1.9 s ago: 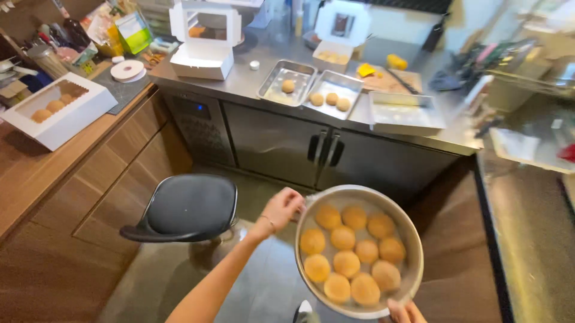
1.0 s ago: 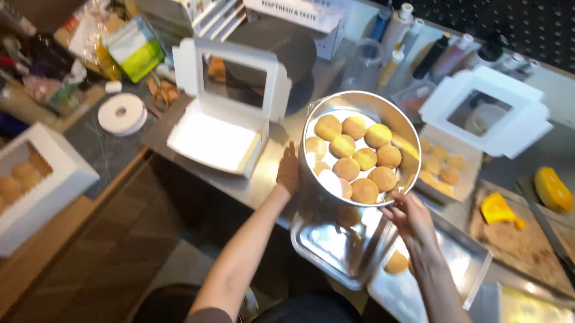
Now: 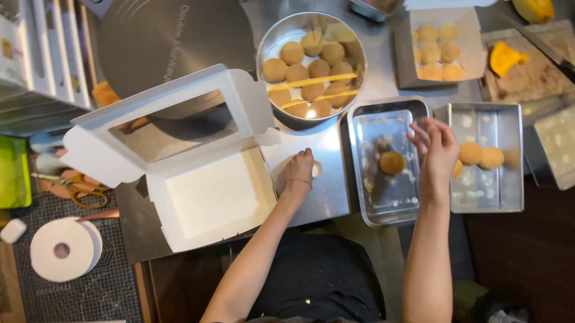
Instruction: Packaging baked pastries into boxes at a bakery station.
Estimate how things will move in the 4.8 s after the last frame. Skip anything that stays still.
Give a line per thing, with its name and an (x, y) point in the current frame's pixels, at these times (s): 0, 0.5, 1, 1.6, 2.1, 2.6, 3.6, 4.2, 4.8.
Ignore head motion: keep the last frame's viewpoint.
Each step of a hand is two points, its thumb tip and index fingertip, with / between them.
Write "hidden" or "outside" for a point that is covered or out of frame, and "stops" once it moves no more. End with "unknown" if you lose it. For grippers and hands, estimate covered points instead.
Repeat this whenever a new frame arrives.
round golden pastry: (456, 167) (456, 167) (453, 170) (492, 165) (275, 209) (194, 231) (181, 180) stops
white paper liner: hidden hidden hidden (323, 156) (264, 216) (186, 239) hidden (187, 188) (187, 188)
left hand: (304, 165)/(307, 157) (314, 154)/(313, 150) (322, 155)/(320, 145) (329, 151)/(320, 146) (262, 217)/(265, 202) (170, 230)/(188, 215) (153, 182)/(157, 174) (327, 152)/(325, 141) (321, 136)/(318, 134)
right hand: (425, 126)/(418, 123) (483, 206)/(479, 199) (459, 179)/(457, 156) (485, 173)/(489, 155) (265, 238)/(268, 202) (193, 251)/(175, 226) (183, 195)/(175, 171) (464, 183)/(464, 178) (461, 163)/(466, 137)

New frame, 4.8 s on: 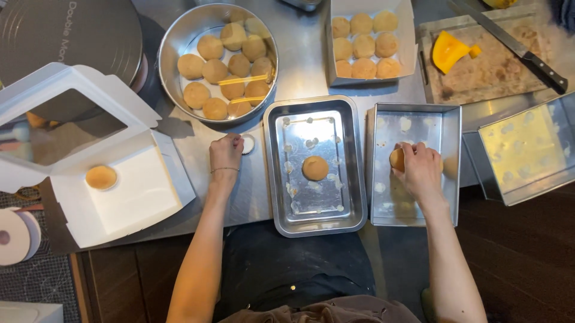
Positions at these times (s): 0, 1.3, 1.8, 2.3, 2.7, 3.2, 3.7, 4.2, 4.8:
round golden pastry: (398, 159) (350, 182) (323, 178) (166, 192) (103, 210) (108, 209) (109, 172) (128, 164) (130, 165)
white paper liner: hidden hidden (225, 156) (165, 196) (92, 216) (105, 201) (117, 187) (127, 176) (131, 177)
left hand: (242, 140)/(240, 137) (242, 147)/(240, 148) (221, 156)/(208, 155) (147, 203)/(145, 196) (79, 204)/(108, 198) (89, 201)/(112, 197) (94, 182)/(75, 172) (99, 182)/(82, 167) (216, 151)/(215, 145)
right hand: (393, 172)/(398, 145) (336, 193)/(350, 170) (314, 187)/(320, 166) (126, 220)/(140, 179) (71, 235)/(52, 204) (90, 227)/(57, 205) (104, 189)/(90, 165) (131, 174)/(112, 155) (335, 190)/(340, 185)

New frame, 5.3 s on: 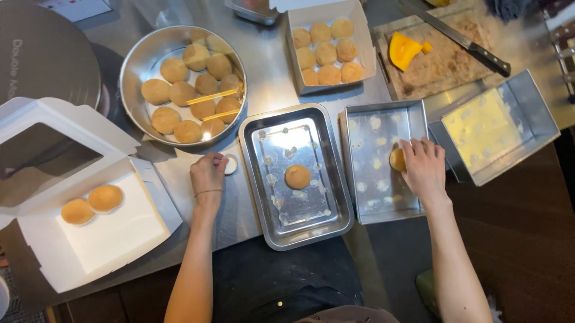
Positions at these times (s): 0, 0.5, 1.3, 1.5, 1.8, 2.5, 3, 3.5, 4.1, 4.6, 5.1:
clear plastic wrap: (183, 84) (183, 84) (201, 88) (205, 90) (212, 91) (212, 89) (217, 97) outside (215, 15) stops
white paper liner: hidden hidden (170, 146) (179, 147) (188, 148) (176, 138) (190, 146) outside (149, 195) (157, 240) (151, 237)
left hand: (226, 160)/(221, 158) (219, 163)/(215, 161) (167, 149)/(168, 143) (176, 148)/(179, 146) (183, 151)/(186, 147) (166, 143)/(169, 142) (182, 146)/(184, 143) outside (145, 195)/(131, 195) (154, 241)/(152, 235) (148, 239)/(146, 235)
right hand: (404, 171)/(403, 142) (378, 144)/(385, 114) (222, 144)/(223, 142) (221, 149)/(221, 148) (217, 151)/(217, 150) (217, 145)/(216, 149) (235, 144)/(235, 145) (254, 33)/(253, 35) (234, 74)/(224, 69) (231, 99)/(220, 87) (235, 119)/(235, 111)

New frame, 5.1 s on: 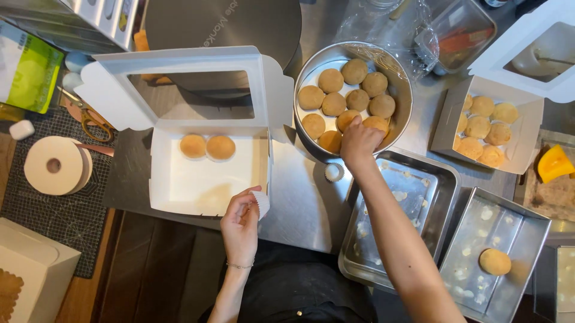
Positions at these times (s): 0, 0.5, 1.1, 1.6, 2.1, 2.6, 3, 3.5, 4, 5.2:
round golden pastry: (333, 104) (333, 104) (330, 104) (329, 106) (334, 103) (214, 178) (200, 181) (235, 145) (235, 135) (242, 136)
white paper liner: (260, 204) (205, 195) (193, 196) (188, 192) (206, 177) (215, 168) (225, 162) (235, 155) hidden (244, 148)
left hand: (256, 203)/(257, 199) (197, 198)/(199, 191) (190, 199)/(188, 187) (187, 192)/(189, 188) (207, 174)/(201, 161) (200, 189)/(207, 159) (205, 188)/(200, 162) (220, 167)/(218, 155) (215, 169)/(218, 153) (322, 167)/(322, 165)
right hand: (355, 133)/(359, 127) (358, 138)/(369, 121) (328, 114)/(337, 90) (329, 116)/(332, 89) (315, 113)/(329, 91) (198, 189)/(210, 162) (188, 197)/(194, 166) (232, 159)/(229, 136) (241, 151)/(236, 126) (332, 122)/(351, 100)

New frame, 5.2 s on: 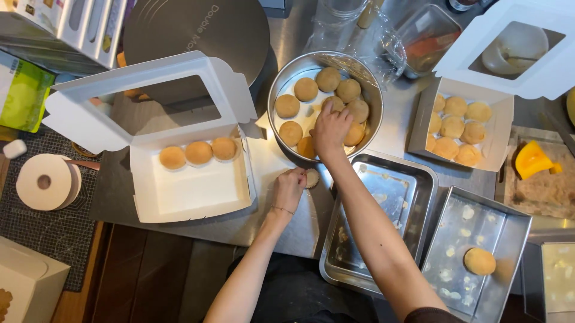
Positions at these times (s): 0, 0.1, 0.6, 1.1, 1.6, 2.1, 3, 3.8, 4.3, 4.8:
round golden pastry: hidden hidden (372, 182) (369, 189) (363, 187) (316, 201) (145, 204) (157, 177) (162, 178) (165, 177)
white paper liner: hidden hidden hidden hidden (312, 181) (278, 185) (152, 189) (160, 189) (164, 189) (165, 189)
left hand: (304, 175)/(304, 173) (302, 176)/(303, 174) (304, 176)/(300, 167) (309, 179)/(304, 179) (301, 180)/(304, 167) (265, 185)/(255, 175) (119, 196)/(145, 186) (138, 190)/(125, 173) (137, 194)/(134, 177) (233, 193)/(236, 187)
right hand: (313, 130)/(329, 108) (318, 124)/(328, 104) (358, 182)/(379, 169) (330, 183)/(339, 179) (359, 196)/(365, 174) (312, 213)/(325, 181) (138, 222)/(133, 192) (160, 189)/(158, 167) (166, 191)/(172, 170) (308, 176)/(319, 181)

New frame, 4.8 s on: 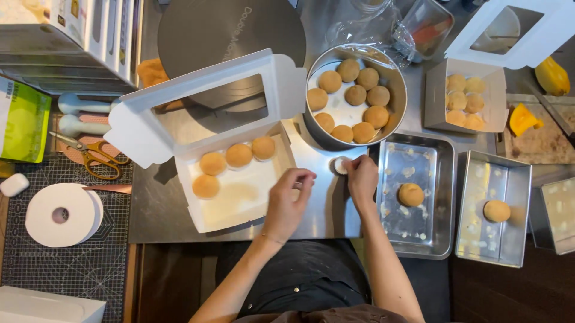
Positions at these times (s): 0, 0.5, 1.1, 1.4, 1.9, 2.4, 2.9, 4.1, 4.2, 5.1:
round golden pastry: (356, 94) (356, 94) (356, 94) (353, 96) (357, 91) (274, 185) (237, 207) (230, 179) stops
white paper liner: hidden hidden (350, 163) (333, 169) (276, 173) (259, 192) (229, 213) (231, 192) stops
left hand: (311, 181)/(310, 175) (341, 170)/(343, 164) (340, 167)/(344, 158) (330, 165)/(330, 158) (285, 170)/(284, 162) (264, 203)/(255, 175) (238, 211)/(224, 191) (231, 191)/(228, 185) (278, 186)/(277, 181) (345, 167)/(347, 162)
right hand: (347, 162)/(357, 165) (353, 172)/(352, 168) (369, 154)/(367, 149) (368, 101)/(357, 83) (357, 98)/(355, 79) (266, 206)/(265, 172) (234, 235)/(219, 196) (310, 170)/(315, 170) (342, 168)/(349, 168) (374, 148)/(377, 140)

